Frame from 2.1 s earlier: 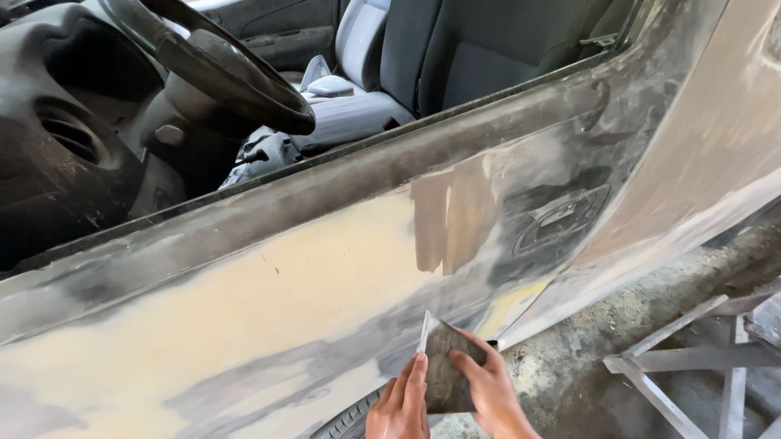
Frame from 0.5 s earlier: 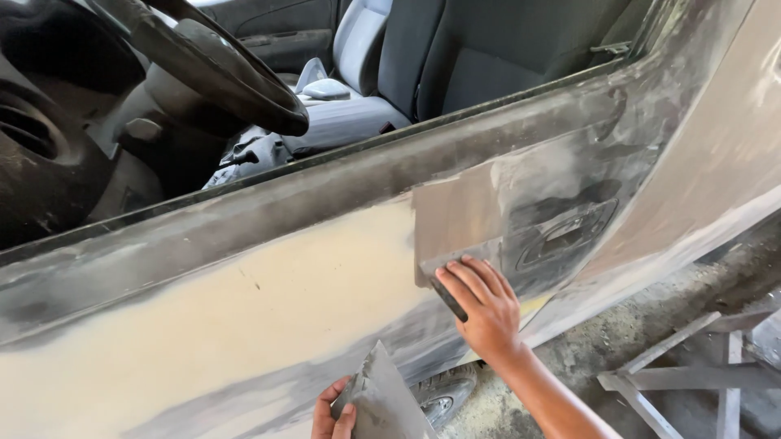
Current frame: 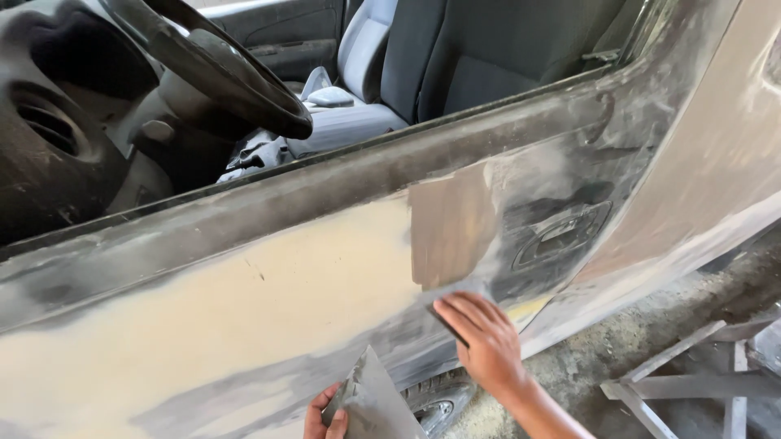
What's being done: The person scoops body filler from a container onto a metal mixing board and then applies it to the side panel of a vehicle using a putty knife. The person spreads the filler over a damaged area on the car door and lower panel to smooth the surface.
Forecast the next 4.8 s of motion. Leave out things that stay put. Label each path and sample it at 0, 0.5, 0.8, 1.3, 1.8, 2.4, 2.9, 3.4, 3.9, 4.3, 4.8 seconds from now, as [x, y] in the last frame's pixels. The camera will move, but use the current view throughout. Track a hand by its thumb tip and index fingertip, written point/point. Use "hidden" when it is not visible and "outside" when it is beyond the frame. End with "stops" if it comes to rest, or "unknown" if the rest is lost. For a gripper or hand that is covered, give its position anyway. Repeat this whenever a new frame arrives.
small metal putty spreader: [459, 307] [436, 219] [432, 237] [436, 323] [537, 199] [523, 216] [522, 199] [483, 204] [475, 204] [502, 193] [494, 193]
large metal mixing plate: [373, 402] [382, 403] [385, 397] [385, 396] [384, 392] [396, 382] [390, 383] [387, 384] [404, 370] [414, 355] [404, 326]
left hand: [342, 406]/[337, 387] [348, 409]/[344, 384] [352, 404]/[349, 377] [352, 401]/[349, 377] [354, 399]/[349, 377] [369, 386]/[364, 367] [361, 388]/[356, 369] [358, 391]/[353, 371] [371, 371]/[366, 345] [383, 350]/[380, 324] [378, 321]/[367, 299]
right hand: [459, 321]/[439, 298] [429, 241]/[404, 215] [428, 271]/[402, 240] [438, 353]/[411, 324] [532, 218]/[513, 194] [522, 234]/[504, 209] [517, 225]/[498, 197] [484, 234]/[459, 202] [476, 234]/[452, 202] [495, 224]/[472, 191] [492, 227]/[470, 191]

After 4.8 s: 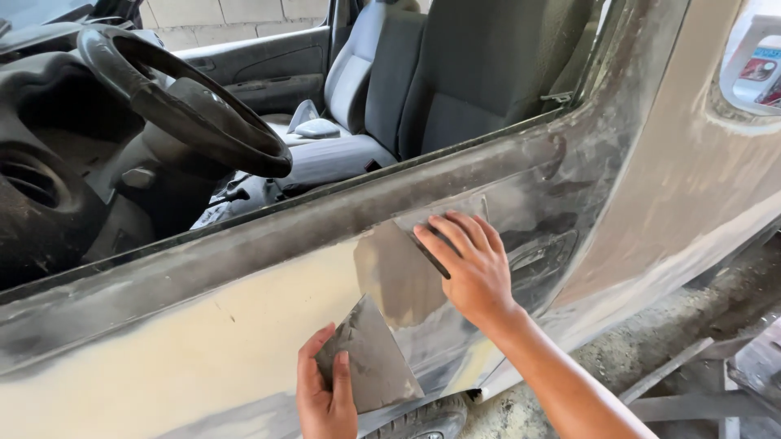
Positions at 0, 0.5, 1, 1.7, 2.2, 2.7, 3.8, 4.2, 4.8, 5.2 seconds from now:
small metal putty spreader: [445, 228] [450, 222] [457, 219] [469, 272] [456, 202] [454, 206] [438, 296] [420, 269] [402, 292] [419, 346]
large metal mixing plate: [366, 360] [363, 354] [361, 357] [361, 374] [357, 379] [354, 382] [356, 393] [344, 398] stops
left hand: [340, 355]/[330, 333] [332, 369]/[325, 339] [330, 374]/[326, 337] [328, 392]/[325, 356] [323, 397]/[320, 360] [318, 400]/[314, 364] [321, 407]/[320, 368] [309, 412]/[307, 374] [304, 411]/[303, 374] [303, 414]/[302, 376]
right hand: [447, 261]/[421, 227] [448, 259]/[422, 228] [458, 252]/[434, 220] [468, 300]/[447, 274] [464, 234]/[427, 207] [462, 239]/[426, 214] [446, 324]/[416, 297] [430, 296]/[398, 272] [407, 335]/[377, 300] [428, 371]/[398, 345]

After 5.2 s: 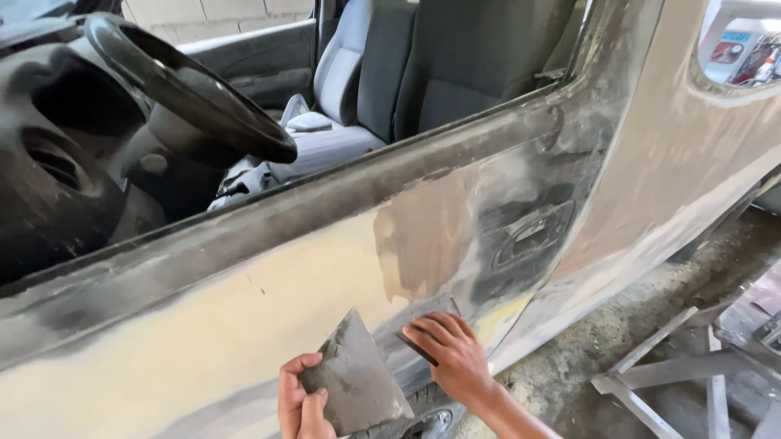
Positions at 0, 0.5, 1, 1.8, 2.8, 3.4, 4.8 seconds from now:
small metal putty spreader: [427, 326] [446, 305] [477, 230] [516, 363] [469, 420] [489, 398] [385, 242]
large metal mixing plate: [354, 378] [366, 376] [397, 375] [433, 363] [433, 347] [445, 353] [313, 389]
left hand: [321, 397]/[317, 362] [334, 393]/[330, 359] [366, 394]/[359, 361] [406, 366]/[396, 347] [407, 347]/[396, 327] [426, 372]/[410, 352] [290, 405]/[276, 383]
right hand: [437, 348]/[408, 325] [453, 324]/[425, 301] [478, 268]/[455, 235] [531, 368]/[525, 342] [477, 431]/[474, 403] [505, 401]/[504, 379] [383, 270]/[357, 245]

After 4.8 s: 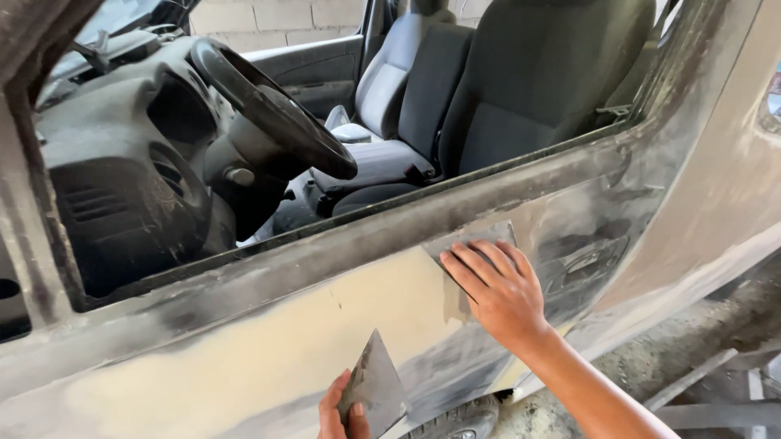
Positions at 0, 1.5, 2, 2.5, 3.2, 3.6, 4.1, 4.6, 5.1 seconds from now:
small metal putty spreader: [472, 252] [475, 246] [466, 247] [461, 247] [466, 239] [462, 269] [467, 249] [467, 239] [467, 300]
large metal mixing plate: [372, 388] [373, 357] [377, 357] [384, 352] [381, 306] stops
left hand: [350, 402]/[338, 379] [349, 371]/[338, 345] [353, 373]/[342, 345] [359, 365]/[349, 339] [367, 313]/[366, 286] [356, 317]/[355, 292] [358, 314]/[366, 300] stops
right hand: [467, 279]/[446, 253] [471, 271]/[453, 247] [466, 279]/[444, 253] [459, 277]/[440, 252] [465, 269]/[442, 239] [460, 299]/[441, 271] [462, 282]/[442, 253] [462, 271]/[442, 242] [466, 334]/[446, 302]

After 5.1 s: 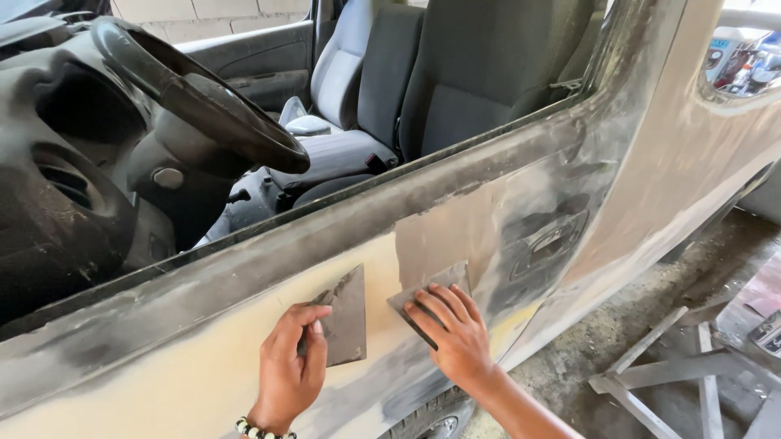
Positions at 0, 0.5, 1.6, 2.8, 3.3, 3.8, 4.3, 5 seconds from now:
small metal putty spreader: [432, 299] [433, 241] [442, 335] [438, 269] [440, 354] [457, 399] [461, 427] [479, 379]
large metal mixing plate: [334, 318] [331, 316] [335, 314] [336, 323] [375, 346] [393, 370] [423, 395] [407, 383]
left hand: [315, 325]/[323, 311] [312, 321]/[319, 309] [312, 319]/[318, 305] [313, 328]/[317, 320] [352, 334]/[349, 327] [377, 347]/[372, 338] [414, 382]/[404, 357] [384, 373]/[373, 351]
right hand: [433, 334]/[410, 304] [435, 275]/[410, 248] [446, 358]/[420, 335] [441, 306]/[413, 277] [453, 352]/[445, 330] [466, 379]/[444, 372] [461, 403]/[444, 406] [494, 393]/[488, 371]

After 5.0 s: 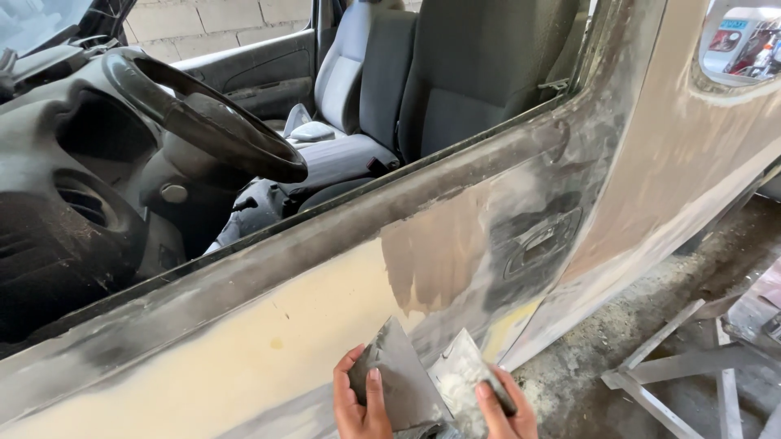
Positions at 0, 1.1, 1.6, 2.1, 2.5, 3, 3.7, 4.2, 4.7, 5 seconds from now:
small metal putty spreader: [469, 376] hidden [464, 413] [453, 418] [445, 403] [432, 308] [393, 248] [393, 248] [405, 253] [396, 243]
large metal mixing plate: [395, 379] [391, 370] [426, 384] [427, 413] [412, 400] [325, 379] [293, 320] [301, 316] [302, 317] [307, 312]
left hand: [372, 371]/[361, 349] [369, 360]/[360, 341] [408, 402]/[403, 384] [420, 425]/[423, 397] [407, 419]/[404, 393] [309, 387]/[306, 351] [277, 318]/[285, 301] [283, 323]/[290, 308] [283, 319]/[293, 305] [290, 315]/[299, 302]
right hand: [483, 388]/[479, 367] [465, 419]/[463, 396] [475, 418]/[475, 396] [459, 422]/[455, 396] [452, 397]/[448, 375] [435, 316]/[429, 292] [387, 271]/[367, 253] [386, 283]/[362, 261] [399, 279]/[379, 264] [390, 269]/[366, 250]

